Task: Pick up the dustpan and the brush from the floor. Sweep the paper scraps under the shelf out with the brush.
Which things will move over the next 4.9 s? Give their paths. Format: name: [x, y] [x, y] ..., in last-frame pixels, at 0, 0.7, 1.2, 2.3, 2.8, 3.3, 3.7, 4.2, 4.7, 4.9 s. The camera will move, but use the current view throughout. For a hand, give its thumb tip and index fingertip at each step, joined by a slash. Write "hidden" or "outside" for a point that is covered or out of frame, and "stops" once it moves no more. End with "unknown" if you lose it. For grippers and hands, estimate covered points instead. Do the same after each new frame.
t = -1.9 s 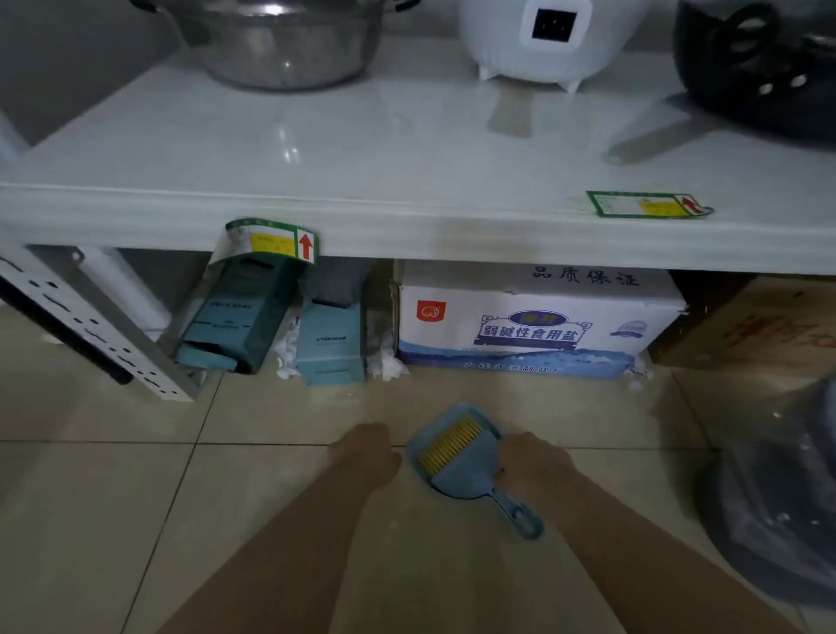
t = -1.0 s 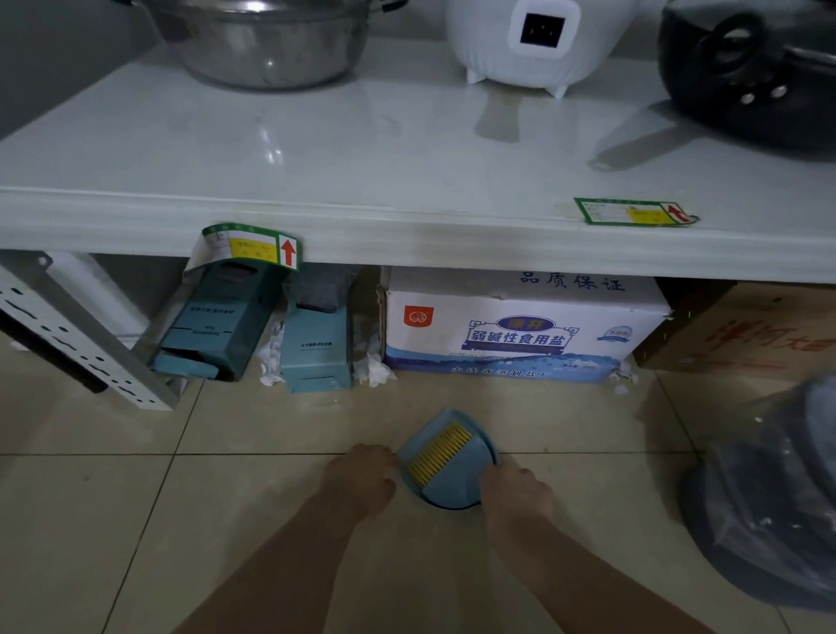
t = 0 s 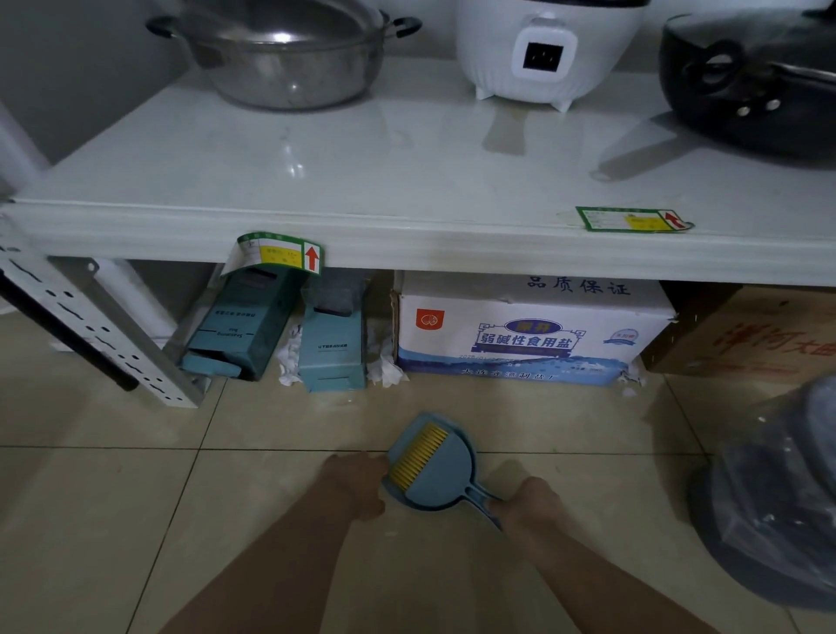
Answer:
blue dustpan: [431, 464] [424, 459] [424, 458] [429, 469] [429, 470] [417, 460] [411, 452] [418, 447] [321, 455] [284, 459]
blue hand brush with yellow bristles: [432, 465] [425, 459] [424, 459] [427, 472] [450, 437] [451, 424] [447, 395] [435, 416] [389, 420] [335, 427]
left hand: [382, 495]/[386, 455] [380, 503]/[379, 456] [376, 495]/[376, 461] [408, 497]/[384, 469] [379, 439]/[374, 449] [394, 476]/[378, 463] [412, 483]/[367, 440] [392, 506]/[387, 483] [294, 505]/[291, 491] [246, 505]/[246, 485]
right hand: [490, 499]/[506, 510] [487, 494]/[500, 514] [497, 474]/[494, 480] [463, 504]/[469, 506] [501, 469]/[493, 491] [467, 484]/[458, 497] [488, 438]/[484, 447] [489, 422]/[494, 442] [418, 402]/[424, 427] [368, 397]/[372, 424]

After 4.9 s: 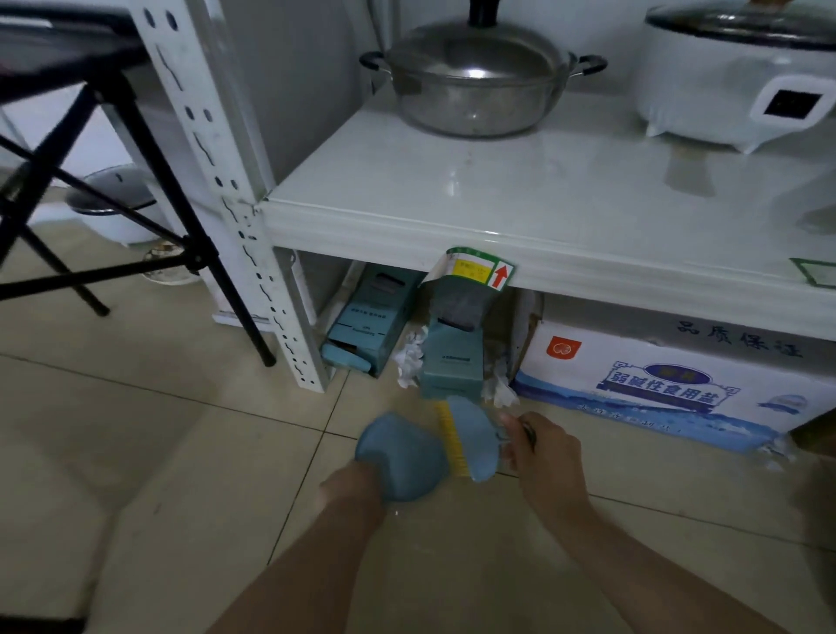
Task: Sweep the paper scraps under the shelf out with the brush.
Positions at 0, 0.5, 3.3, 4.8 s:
blue dustpan: [401, 457] [314, 457] [344, 453] [344, 453]
blue hand brush with yellow bristles: [469, 438] [420, 421] hidden [406, 382]
light teal carton: [453, 350] [453, 350] [444, 370] [472, 355]
large clump of white paper scraps: [410, 358] [410, 358] [410, 358] [379, 400]
left hand: [368, 494]/[365, 475] [283, 498]/[280, 483] [373, 222]/[416, 213] [380, 209]/[409, 220]
right hand: [507, 415]/[508, 443] [461, 412]/[456, 436] [418, 319]/[415, 327] [396, 411]/[391, 412]

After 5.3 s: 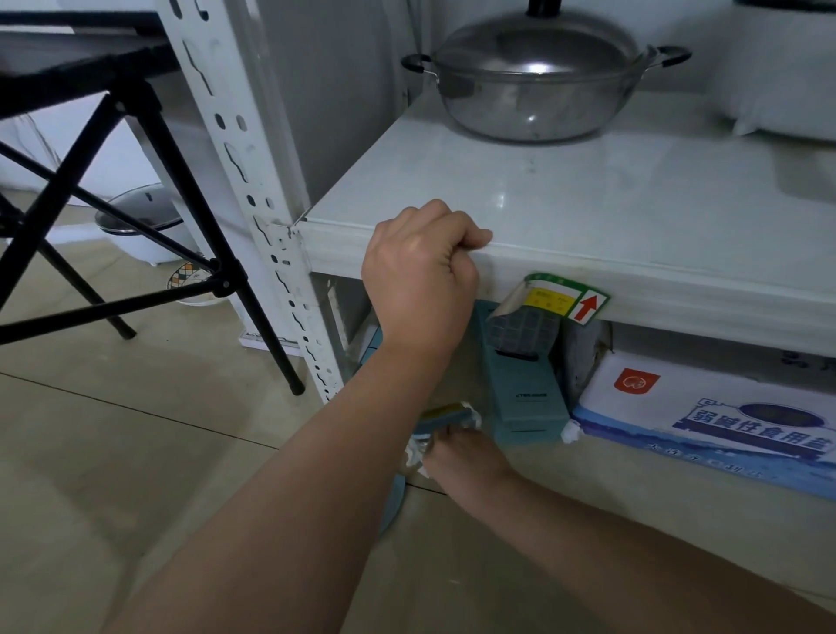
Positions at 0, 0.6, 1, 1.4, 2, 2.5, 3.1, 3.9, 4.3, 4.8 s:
blue hand brush with yellow bristles: [444, 420] [502, 518] [570, 493] [576, 469] [629, 436] [580, 412] [552, 398] [579, 355] [551, 359] [530, 399]
large clump of white paper scraps: [421, 448] [488, 548] [516, 553] stops
small clump of white paper scraps: [571, 431] [571, 431] [571, 431] [571, 431] [571, 431] [571, 431] [571, 431] [571, 431] [545, 426] hidden
left hand: [447, 238]/[480, 240] [448, 251]/[477, 244] [451, 264]/[475, 246] [453, 246]/[481, 236] [604, 256]/[629, 239] [600, 264]/[631, 247] [610, 259]/[636, 243] [605, 254]/[625, 256] [601, 248]/[621, 255] [605, 239]/[617, 255]
right hand: [479, 515]/[466, 493] outside/[575, 603] [617, 521]/[608, 521] [616, 459]/[613, 469] [659, 418]/[662, 432] [598, 407]/[597, 431] [571, 416]/[564, 412] [594, 414]/[603, 397] [553, 395]/[560, 382] [551, 431]/[545, 425]

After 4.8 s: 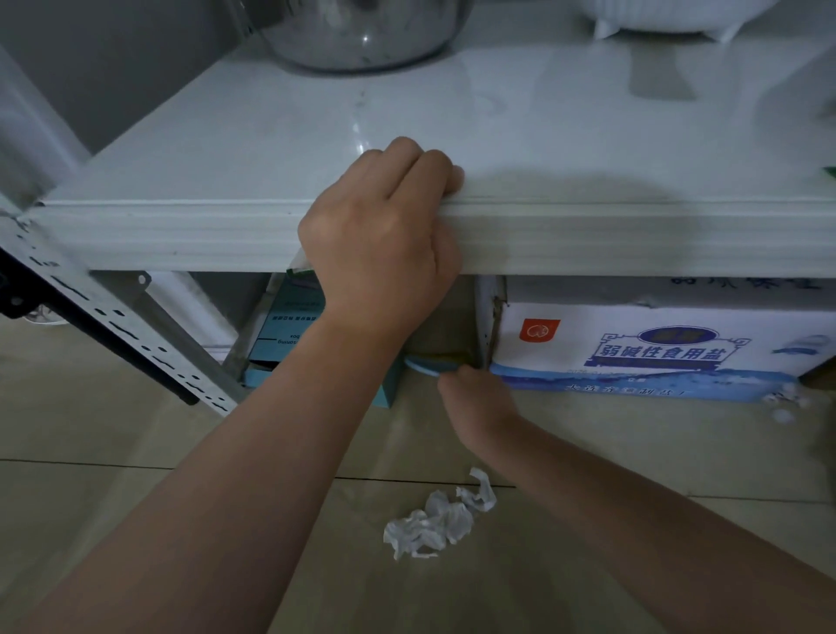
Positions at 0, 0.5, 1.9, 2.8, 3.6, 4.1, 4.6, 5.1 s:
blue hand brush with yellow bristles: [431, 365] [435, 385] [617, 417] [783, 422] outside outside [789, 420] outside
white and blue salt box: [666, 340] [666, 340] [666, 340] [666, 340] [666, 340] [667, 338] [551, 313] [550, 315]
left hand: [413, 175]/[439, 193] [414, 189]/[444, 193] outside outside outside outside outside outside
right hand: [454, 394]/[450, 388] [464, 415]/[457, 412] [658, 424]/[637, 406] outside/[826, 418] outside outside outside/[823, 413] outside

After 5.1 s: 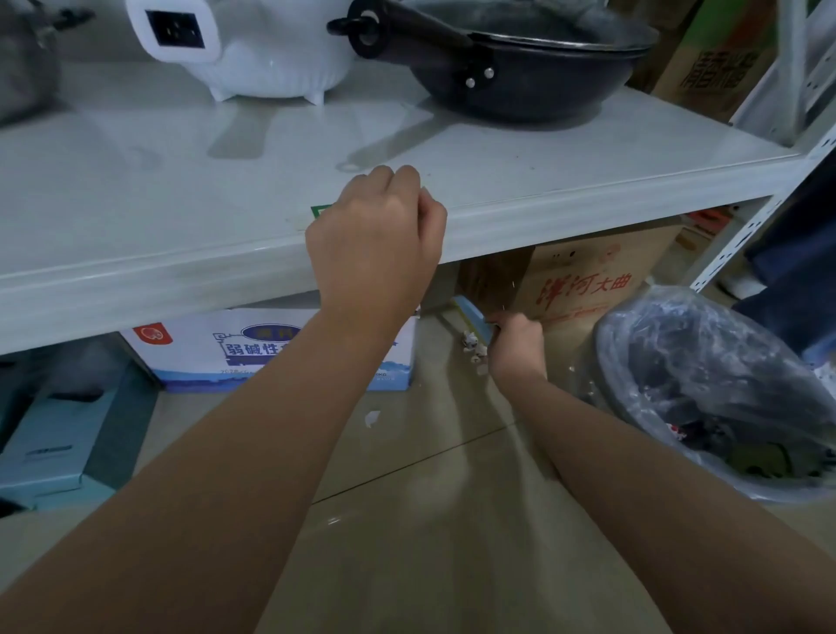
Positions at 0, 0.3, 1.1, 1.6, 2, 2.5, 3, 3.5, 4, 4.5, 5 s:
blue hand brush with yellow bristles: [473, 319] [455, 326] [462, 339] [442, 382] [464, 347] [443, 383] [422, 398] [421, 391] [408, 408] [388, 439] [368, 408]
red and white paper scraps: [475, 350] [467, 347] [476, 350] [462, 405] [459, 399] [451, 411] [426, 439] [423, 441] [407, 465] [379, 477] [341, 499]
left hand: [405, 198]/[401, 225] [412, 194]/[408, 214] [408, 191]/[403, 204] [407, 194]/[402, 213] [400, 195]/[398, 219] [406, 194]/[397, 220] [416, 188]/[399, 205] [419, 183]/[398, 197] [402, 200]/[401, 202] [390, 216]/[402, 205] [372, 231]/[410, 199]
right hand: [509, 336]/[493, 314] [491, 338]/[485, 324] [500, 348]/[497, 344] [478, 386]/[479, 373] [511, 352]/[504, 341] [460, 397]/[464, 386] [453, 401]/[450, 400] [450, 397]/[444, 387] [433, 414]/[430, 399] [402, 437]/[404, 428] [395, 404]/[385, 396]

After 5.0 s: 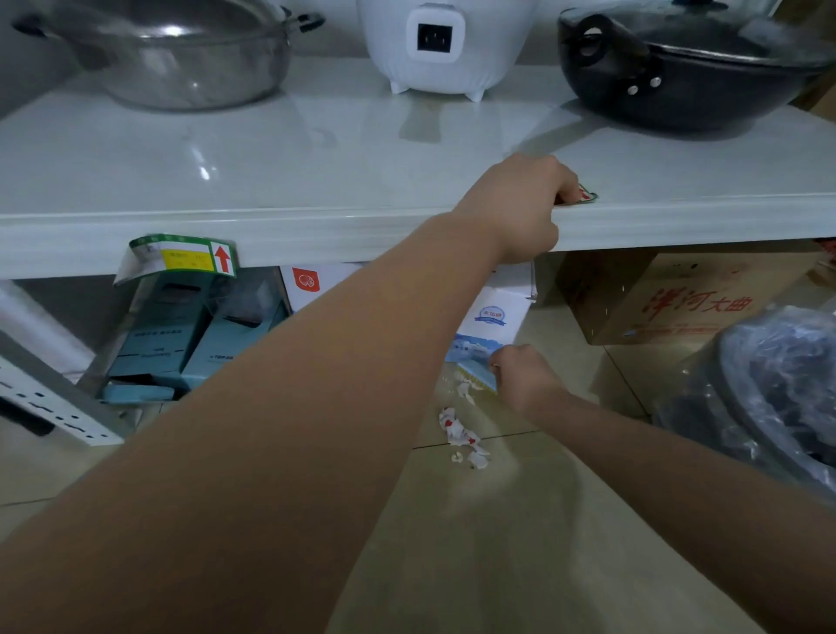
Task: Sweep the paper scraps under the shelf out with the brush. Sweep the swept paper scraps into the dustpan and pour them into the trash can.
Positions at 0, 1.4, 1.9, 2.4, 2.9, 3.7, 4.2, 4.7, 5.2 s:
blue hand brush with yellow bristles: [477, 374] [277, 508] [402, 460] [343, 417] [408, 429] [453, 393] [441, 416] [403, 450] [409, 490]
large clump of white paper scraps: hidden [315, 500] [442, 468] [471, 475] stops
small clump of white paper scraps: hidden [357, 418] [357, 418] [357, 418] [416, 445] [434, 461] stops
red and white paper scraps: [462, 437] [501, 468] stops
left hand: [542, 212]/[576, 189] [401, 186]/[384, 213] [401, 177]/[388, 207] [404, 174]/[393, 203] [400, 182]/[388, 210] [410, 202]/[397, 195] [402, 310]/[426, 257] [418, 416]/[410, 380] [406, 460]/[405, 437]
right hand: [504, 374]/[492, 367] [305, 449]/[312, 460] [427, 429]/[437, 429] [388, 383]/[384, 393] [444, 407]/[445, 414] [494, 368]/[491, 377] [474, 380]/[478, 388] [419, 383]/[420, 398] [418, 430]/[430, 443]

